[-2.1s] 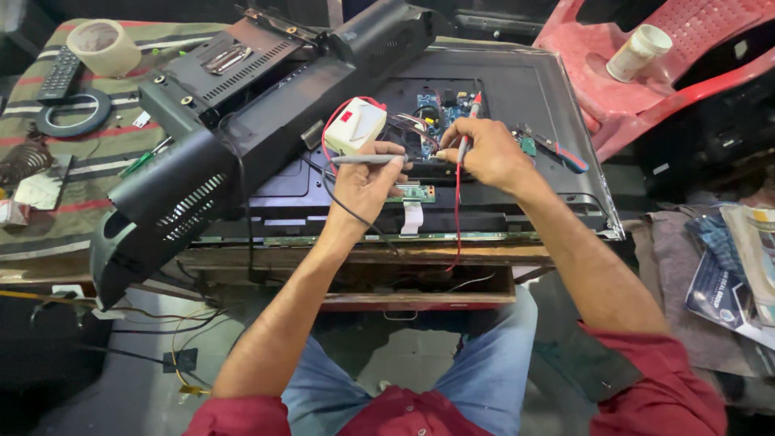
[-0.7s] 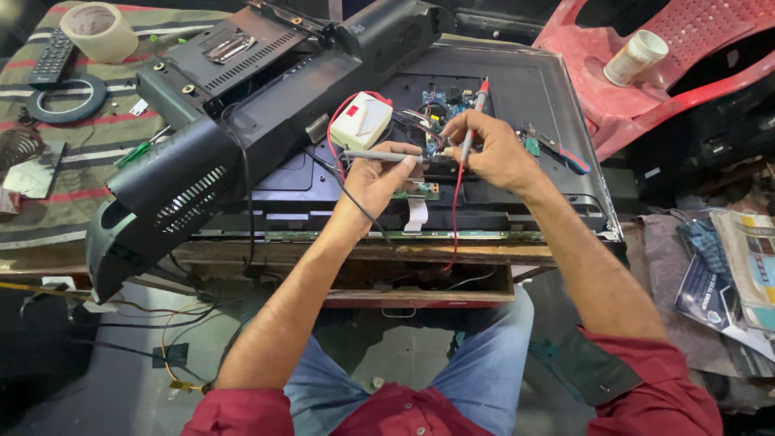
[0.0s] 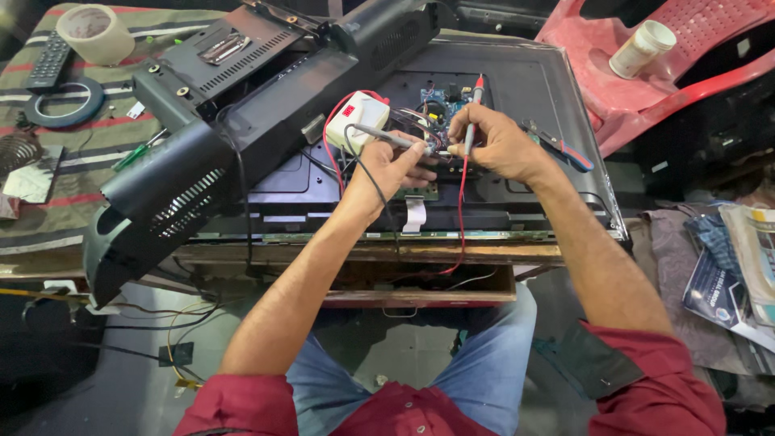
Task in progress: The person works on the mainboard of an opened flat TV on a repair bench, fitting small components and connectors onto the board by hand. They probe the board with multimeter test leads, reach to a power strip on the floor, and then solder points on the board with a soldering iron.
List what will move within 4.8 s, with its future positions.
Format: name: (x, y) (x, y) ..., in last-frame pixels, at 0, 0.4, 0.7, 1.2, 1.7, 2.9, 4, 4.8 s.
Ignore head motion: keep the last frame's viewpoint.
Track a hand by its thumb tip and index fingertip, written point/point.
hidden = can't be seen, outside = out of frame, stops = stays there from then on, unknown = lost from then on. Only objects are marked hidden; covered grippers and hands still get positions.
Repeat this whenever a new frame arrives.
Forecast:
red test lead with grey probe: (472, 116) (472, 116) (473, 115) (473, 118) (473, 119) (483, 119) (501, 211) (506, 315)
black test lead with grey probe: (390, 138) (392, 136) (392, 134) (397, 135) (398, 136) (399, 134) (420, 147) hidden
left hand: (419, 146)/(423, 148) (421, 146)/(425, 145) (422, 146)/(429, 144) (426, 148)/(432, 146) (426, 149)/(431, 147) (427, 147)/(431, 146) (437, 152)/(441, 141) (435, 175)/(467, 149)
right hand: (452, 152)/(455, 137) (451, 152)/(455, 137) (452, 152)/(456, 137) (452, 155)/(457, 140) (454, 156)/(457, 142) (456, 143)/(455, 136) (492, 198)/(492, 186) (487, 300)/(489, 285)

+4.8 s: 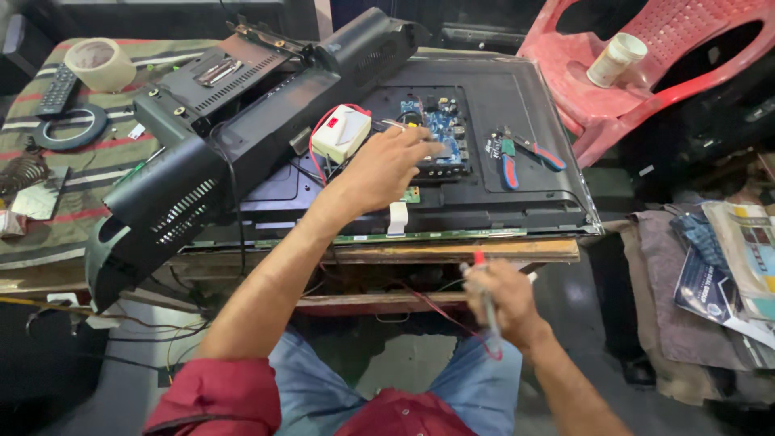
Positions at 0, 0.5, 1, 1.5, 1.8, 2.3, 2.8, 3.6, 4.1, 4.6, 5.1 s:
red test lead with grey probe: (487, 303) (440, 281) hidden hidden hidden hidden hidden hidden hidden hidden hidden
red and blue wire cutters: (516, 153) (516, 153) (516, 153) (512, 151) (533, 137) (472, 140) (454, 124) (446, 120) stops
small white connector: hidden hidden hidden hidden (454, 117) (439, 110) (437, 106) (431, 99) (432, 99) (435, 104) (436, 106)
left hand: (414, 174)/(441, 147) (428, 167)/(432, 162) (407, 163)/(434, 159) (441, 132)/(442, 129) (448, 119)/(453, 114) (430, 110)/(434, 109) (430, 109)/(433, 110) (427, 100)/(430, 102) (427, 101)/(431, 102) (432, 108)/(435, 104) (436, 111)/(441, 108)
right hand: (470, 290)/(469, 273) (439, 302)/(429, 276) (473, 290)/(449, 271) (496, 172)/(535, 135) (525, 157)/(550, 126) (470, 163)/(482, 134) (453, 157)/(464, 121) (447, 141)/(457, 111) stops

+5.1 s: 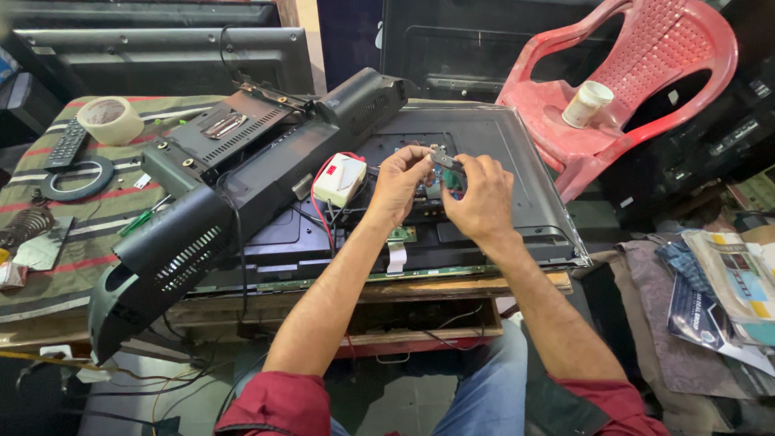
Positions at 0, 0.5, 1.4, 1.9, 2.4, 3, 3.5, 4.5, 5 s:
red and blue wire cutters: (451, 171) (452, 171) (449, 172) (451, 174) (472, 163) (517, 205) stops
small white connector: (432, 154) (432, 156) (432, 156) (435, 156) (437, 152) (442, 160) (445, 165) (446, 163) (448, 171)
left hand: (432, 159)/(436, 156) (434, 159)/(437, 158) (431, 160)/(433, 156) (432, 159)/(434, 157) (433, 159)/(435, 158) (439, 161)/(441, 165) (443, 168)/(448, 169) (444, 166)/(446, 168) (448, 172)/(448, 176)
right hand: (445, 184)/(456, 158) (446, 186)/(456, 163) (440, 186)/(452, 173) (441, 189)/(450, 177) (458, 171)/(462, 168) (472, 167)/(483, 140) (446, 169)/(451, 133) (451, 160)/(462, 142) (451, 168)/(460, 146)

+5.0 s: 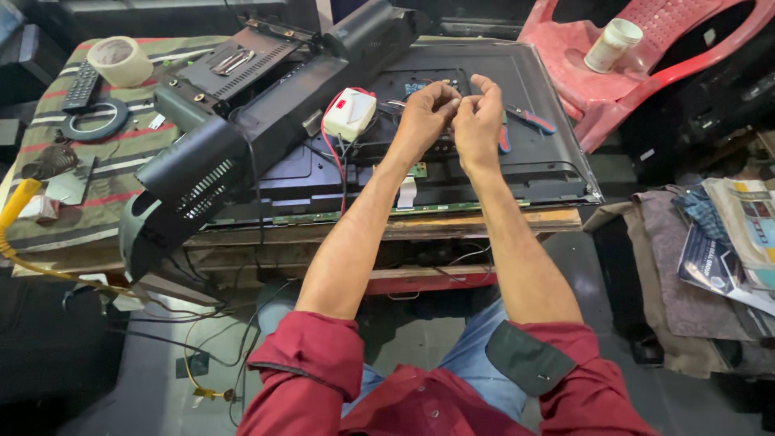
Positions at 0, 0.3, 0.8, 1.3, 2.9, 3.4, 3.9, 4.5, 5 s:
small white connector: (460, 99) (461, 100) (463, 101) (463, 100) hidden hidden hidden (503, 103) hidden
left hand: (461, 100)/(460, 104) (459, 98)/(458, 102) (461, 98)/(460, 102) (461, 99)/(461, 105) (477, 69)/(476, 62) unknown
right hand: (464, 95)/(473, 73) (483, 114)/(479, 101) (467, 110)/(470, 108) (463, 106)/(470, 108) (459, 87)/(466, 68) unknown

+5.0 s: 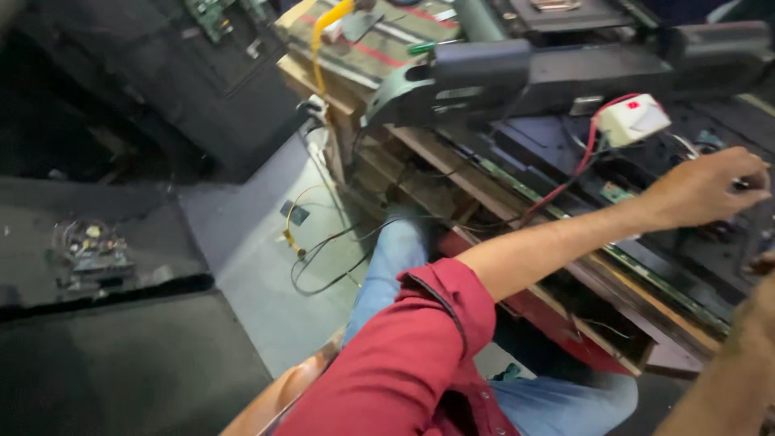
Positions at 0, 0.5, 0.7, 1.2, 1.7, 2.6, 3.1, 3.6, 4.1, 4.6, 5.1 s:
small white connector: hidden hidden hidden (404, 201) (396, 189) (396, 192) (388, 200) hidden hidden hidden hidden
yellow soldering iron cord with plug: (292, 241) (292, 241) (292, 241) (292, 241) (292, 241) (292, 241) (292, 241) (308, 202) (269, 246) (307, 259) (191, 215)
left hand: outside (621, 210)/(633, 191) (385, 185)/(389, 177) (262, 157)/(267, 158) (292, 109)/(296, 103) (299, 136)/(304, 127) (325, 172)/(320, 157) (300, 182)/(308, 187) (217, 194)/(242, 191) (307, 249)/(328, 262) (168, 198)/(187, 196)
right hand: outside/(756, 254) (758, 231)/(731, 233) (679, 227)/(659, 230) (413, 187)/(410, 192) (402, 182)/(398, 187) (401, 188)/(397, 196) (392, 199)/(389, 205) (341, 271)/(344, 262) (319, 269)/(322, 265) (267, 271)/(270, 271) (420, 252)/(411, 249)

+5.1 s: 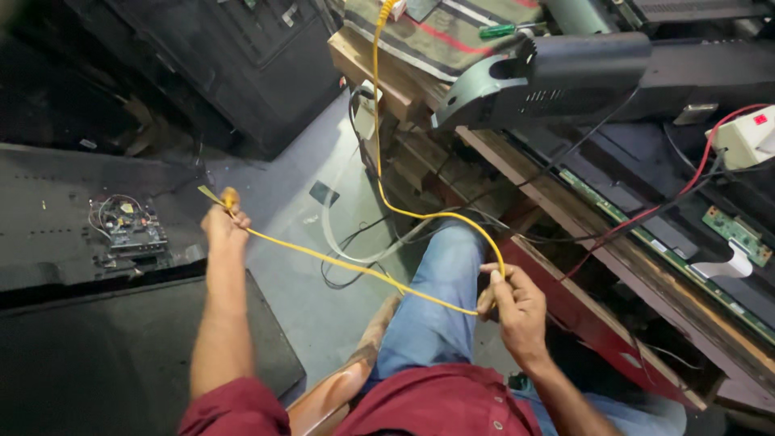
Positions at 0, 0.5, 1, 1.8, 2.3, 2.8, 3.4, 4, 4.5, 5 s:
red test lead with grey probe: hidden hidden hidden hidden hidden hidden hidden (559, 283) (560, 317) (533, 311)
small white connector: hidden (421, 298) (418, 295) (410, 296) hidden hidden (555, 338) (583, 350) hidden hidden
yellow soldering iron cord with plug: (231, 202) (315, 122) (340, 111) (353, 111) (362, 108) (370, 119) stops
black power plug with cord: (366, 93) (366, 93) (366, 93) (366, 93) (366, 93) (321, 134) hidden hidden hidden hidden
left hand: (213, 188)/(232, 187) (322, 123)/(320, 117) (363, 111)/(360, 103) (363, 111)/(359, 100) (366, 106)/(364, 108) (331, 132)/(325, 111) (536, 263)/(546, 254) (563, 303)/(557, 301) (576, 293)/(580, 308) (533, 258)/(537, 271)
right hand: (493, 276)/(481, 270) (420, 299)/(417, 296) (417, 298)/(414, 292) (409, 298)/(407, 297) (405, 288)/(404, 289) (473, 316)/(472, 312) (561, 340)/(550, 346) (587, 351)/(580, 352) (549, 352)/(551, 351) (550, 368)/(551, 363)

